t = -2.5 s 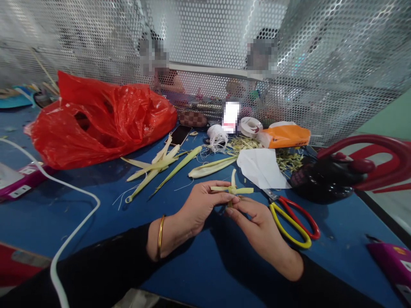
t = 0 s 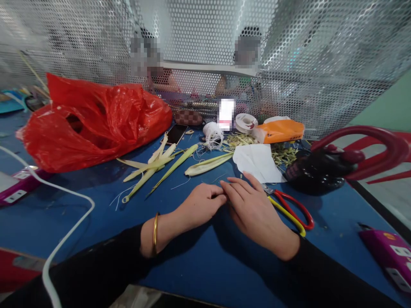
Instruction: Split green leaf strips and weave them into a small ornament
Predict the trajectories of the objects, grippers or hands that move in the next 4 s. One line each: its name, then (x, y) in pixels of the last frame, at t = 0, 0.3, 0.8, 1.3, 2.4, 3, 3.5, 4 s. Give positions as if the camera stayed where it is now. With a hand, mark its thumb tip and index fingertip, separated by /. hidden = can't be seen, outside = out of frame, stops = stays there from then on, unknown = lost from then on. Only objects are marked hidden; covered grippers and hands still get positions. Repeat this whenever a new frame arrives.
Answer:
woven green leaf ornament: (228, 199) (229, 200) (228, 197) hidden (235, 197) (238, 196) (238, 196) (235, 196)
left hand: (226, 197)/(223, 209) (226, 197)/(226, 207) (227, 196)/(227, 203) (228, 199)/(225, 211) (235, 193)/(226, 207) (235, 192)/(225, 206) stops
right hand: (230, 203)/(219, 186) (233, 208)/(218, 191) (232, 203)/(222, 191) (232, 201)/(230, 207) (232, 197)/(229, 202) (231, 197)/(229, 195) (231, 197)/(230, 201) (228, 196)/(226, 200)

